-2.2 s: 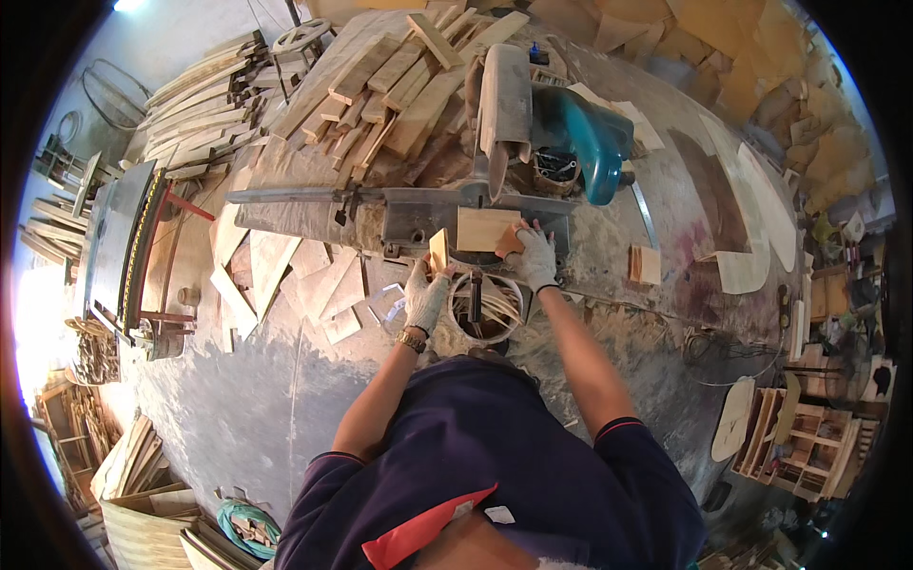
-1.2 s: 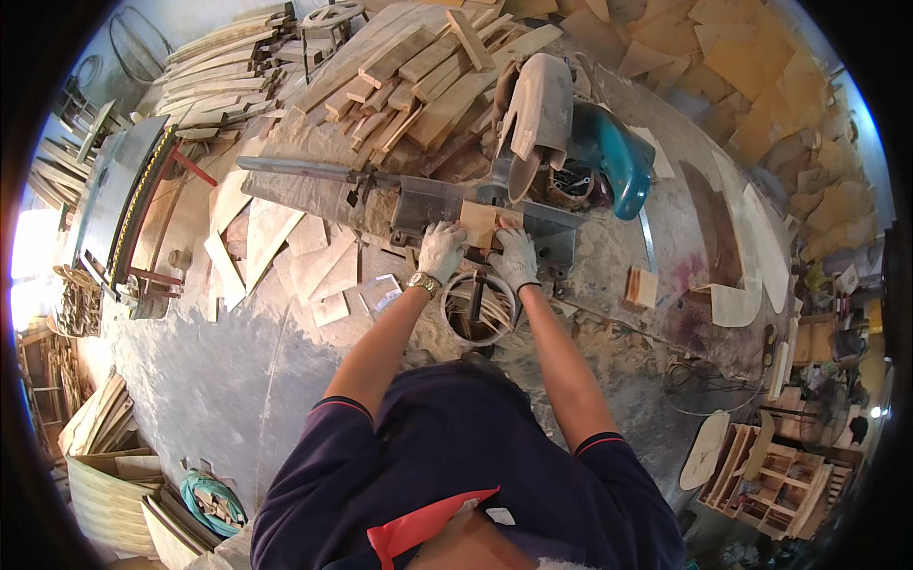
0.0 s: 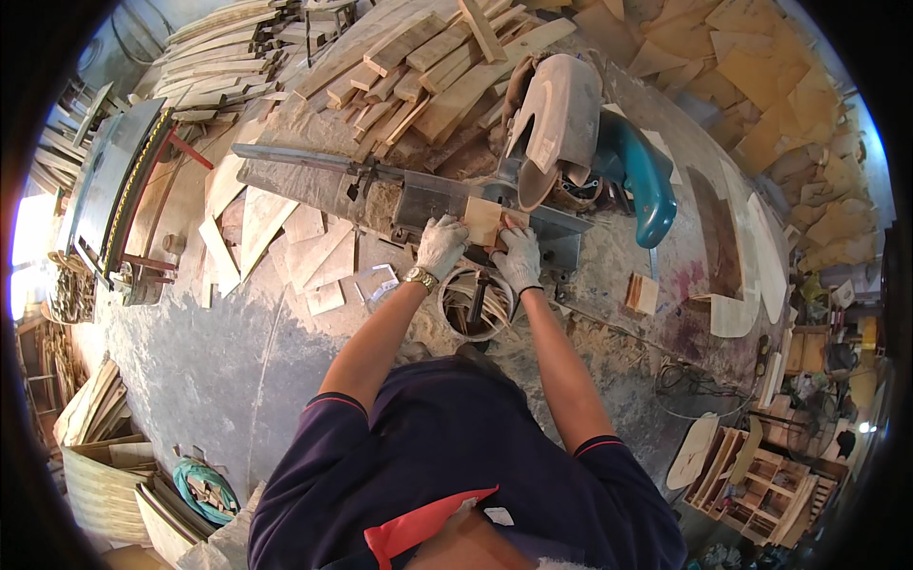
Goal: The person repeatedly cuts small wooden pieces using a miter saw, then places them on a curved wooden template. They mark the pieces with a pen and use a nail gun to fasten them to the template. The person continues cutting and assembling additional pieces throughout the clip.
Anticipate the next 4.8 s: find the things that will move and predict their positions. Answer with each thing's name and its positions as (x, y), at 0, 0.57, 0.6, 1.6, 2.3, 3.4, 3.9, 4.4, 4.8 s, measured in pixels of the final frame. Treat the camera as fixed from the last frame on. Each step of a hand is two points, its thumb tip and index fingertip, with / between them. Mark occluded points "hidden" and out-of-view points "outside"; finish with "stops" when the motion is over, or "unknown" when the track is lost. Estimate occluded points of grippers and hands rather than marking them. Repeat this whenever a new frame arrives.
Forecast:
teal miter saw head: (595, 145) (595, 145) (595, 145) (576, 193) (571, 214) (570, 215) (570, 219) (561, 222) (555, 219)
right hand: (490, 250)/(503, 224) (507, 256)/(518, 240) (507, 259)/(516, 244) (583, 252)/(607, 232) (549, 297)/(571, 283) (549, 297)/(566, 288) (547, 302)/(564, 295) (538, 306)/(557, 300) (528, 306)/(549, 298)

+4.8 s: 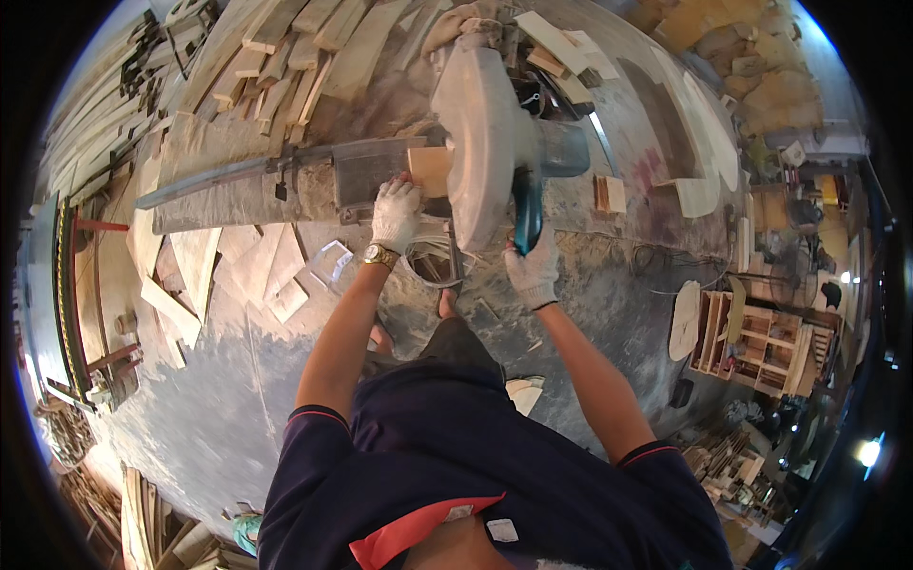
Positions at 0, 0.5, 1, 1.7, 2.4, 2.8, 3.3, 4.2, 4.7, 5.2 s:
small square wooden pieces: (428, 171) (406, 175) (407, 190) (529, 211) (435, 214) (398, 220) (402, 206) (422, 171) (416, 170) (413, 169)
short plywood board: (463, 172) (463, 172) (463, 172) (463, 172) (463, 172) (451, 175) (429, 175) (425, 174) (419, 174) (416, 172)
teal miter saw head: (508, 145) (546, 107) (561, 66) stops
left hand: (419, 201)/(417, 190) (390, 200)/(383, 177) (413, 211)/(382, 183) (535, 231)/(518, 208) (448, 231)/(429, 219) (417, 236)/(393, 224) (420, 223)/(398, 213) (414, 202)/(407, 186) (409, 200)/(401, 191) (408, 198)/(395, 197)
right hand: (507, 243)/(526, 229) (558, 162)/(566, 141) (506, 181)/(495, 181) (557, 205)/(547, 197) (480, 200)/(485, 168) (450, 201)/(452, 173) (445, 200)/(450, 180) (438, 207)/(438, 180) (436, 198)/(438, 184) (430, 198)/(431, 181)

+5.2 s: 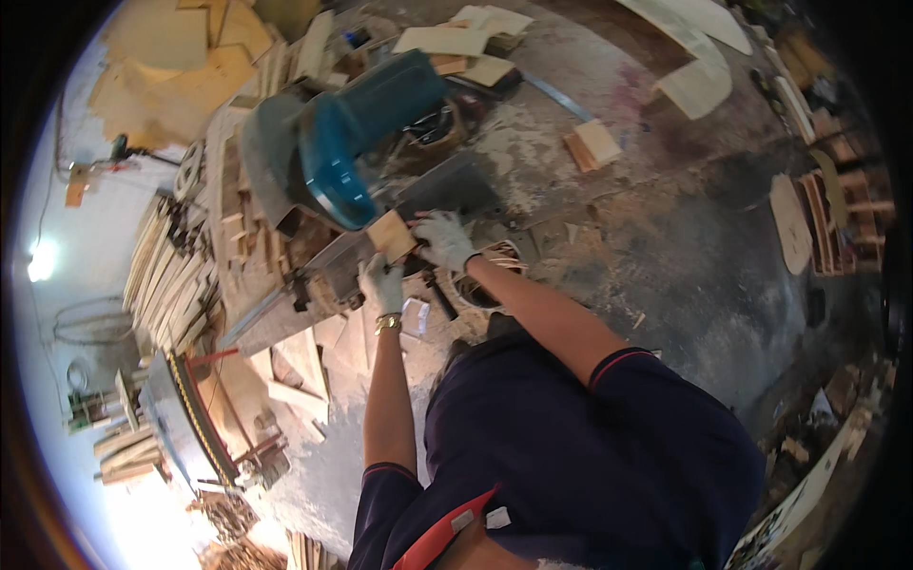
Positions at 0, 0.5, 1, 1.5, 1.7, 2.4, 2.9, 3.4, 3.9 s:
small square wooden pieces: (391, 237) (392, 235) (372, 251) (362, 326) (370, 344) (388, 376) (390, 388) (392, 387) (377, 352)
short plywood board: (396, 238) (393, 238) (389, 238) (485, 207) (544, 155) (503, 130) stops
long pale plywood board: (441, 41) (441, 41) (441, 41) (441, 41) (441, 41) (441, 41) (441, 41) (440, 40) (542, 109)
left hand: (401, 262)/(387, 268) (400, 260)/(384, 269) (381, 272)/(369, 266) (378, 343)/(364, 338) (385, 358)/(372, 355) (408, 392)/(394, 389) (411, 400)/(396, 398) (410, 402)/(396, 399) (394, 371)/(383, 367)
right hand: (419, 251)/(414, 237) (421, 250)/(413, 235) (402, 259)/(405, 228) (492, 238)/(501, 208) (538, 187)/(550, 164) (460, 78)/(474, 74) (461, 63)/(470, 71) (473, 47)/(477, 51) (587, 139)/(576, 146)

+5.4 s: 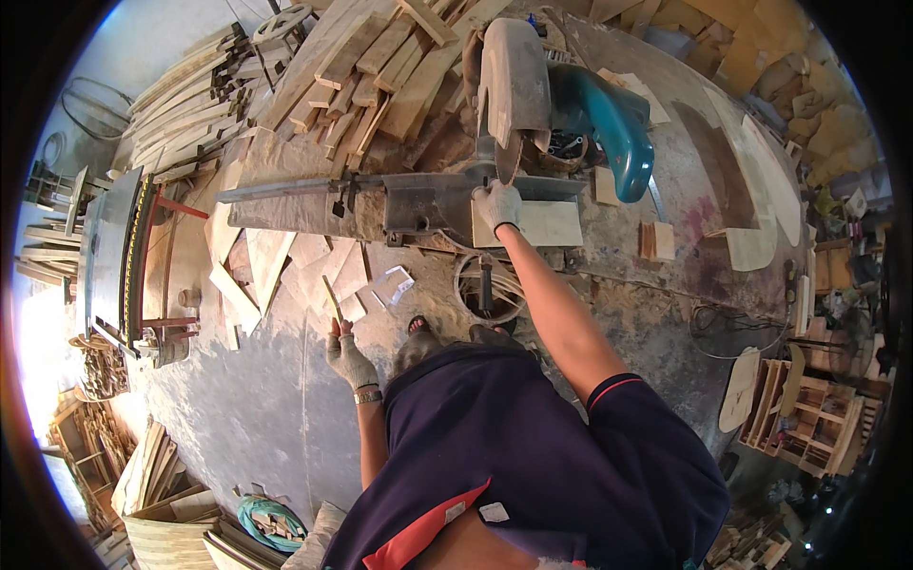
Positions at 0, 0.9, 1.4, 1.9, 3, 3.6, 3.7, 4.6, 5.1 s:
small square wooden pieces: (332, 299) (447, 248) (465, 208) (466, 205) (476, 206) (482, 209) (482, 209) (479, 212) (473, 211)
teal miter saw head: (568, 107) (568, 107) (568, 107) (568, 107) (558, 106) (557, 177) (558, 178) (548, 190) (539, 196)
long pale plywood board: (528, 224) (497, 208) (499, 209) (502, 207) (511, 209) hidden hidden hidden hidden
left hand: (344, 323)/(335, 317) (441, 276)/(428, 258) (456, 236)/(451, 224) (459, 231)/(453, 223) (465, 232)/(462, 222) (471, 233)/(469, 225) (471, 234)/(470, 225) (465, 242)/(467, 226) (462, 241)/(462, 223)
right hand: (478, 189)/(486, 195) (517, 233)/(537, 210) (476, 238)/(484, 205) (481, 234)/(481, 207) (598, 112)/(612, 76) (558, 271)/(577, 257) (557, 272)/(577, 256) (543, 283)/(562, 270) (536, 286)/(561, 263)

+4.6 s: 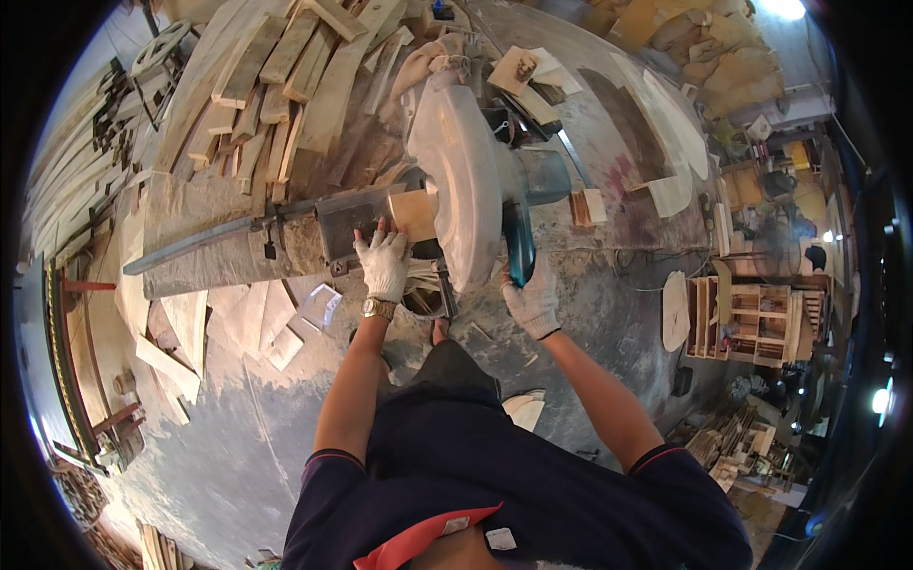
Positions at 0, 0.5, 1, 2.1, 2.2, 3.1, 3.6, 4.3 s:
small square wooden pieces: (412, 215) (406, 216) (390, 222) (553, 336) (555, 337) (658, 272) (677, 254) (684, 223)
teal miter saw head: (488, 182) (475, 188) (501, 110) (493, 95) stops
stack of wooden squares: (588, 207) (588, 207) (588, 207) (588, 207) (588, 207) (541, 202) (567, 207) (667, 213)
left hand: (405, 250)/(403, 232) (401, 249)/(397, 231) (393, 245)/(368, 208) (557, 349)/(541, 320) (558, 349)/(542, 323) (547, 201)/(514, 204) (566, 209)/(547, 198) (689, 204)/(683, 208)
right hand: (502, 276)/(518, 259) (492, 278)/(512, 250) (554, 139)/(551, 148) (562, 285)/(559, 299) (567, 289)/(564, 302) (662, 269)/(651, 267) (681, 247)/(671, 246) (695, 214)/(670, 211)

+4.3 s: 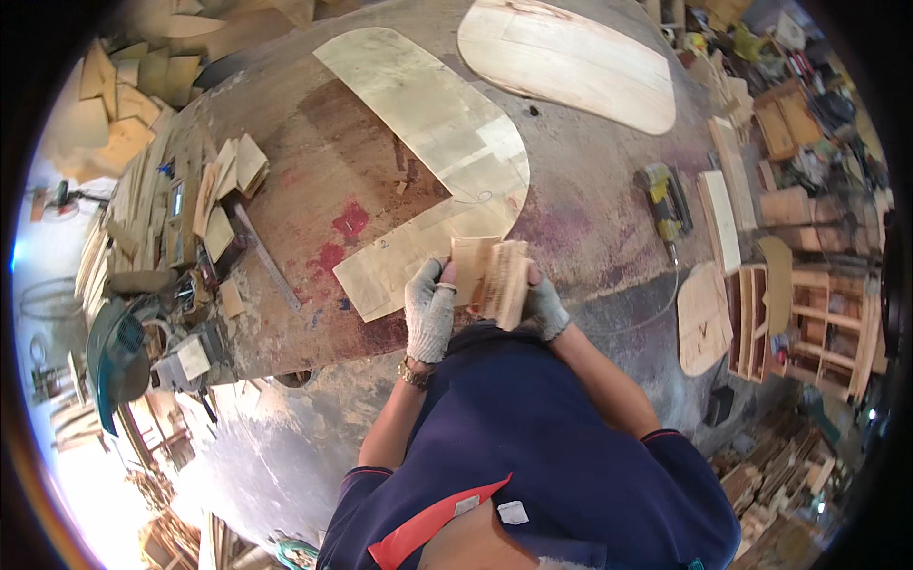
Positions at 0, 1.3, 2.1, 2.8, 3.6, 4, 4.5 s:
small square wooden pieces: (508, 282) (399, 315) (377, 335) (392, 280) (366, 237) (363, 240) (349, 261)
stack of wooden squares: (472, 268) (607, 161) stops
left hand: (449, 267)/(453, 272) (384, 319)/(399, 311) (363, 340)/(373, 340) (382, 284)/(387, 283) (381, 254)/(386, 252) (385, 258)/(385, 251) (368, 268)/(370, 264)
right hand: (530, 261)/(486, 258) (411, 321)/(413, 314) (511, 250)/(507, 263) (441, 213)/(439, 219) (417, 225)/(419, 230) (450, 225)/(449, 228) (646, 204)/(665, 202)

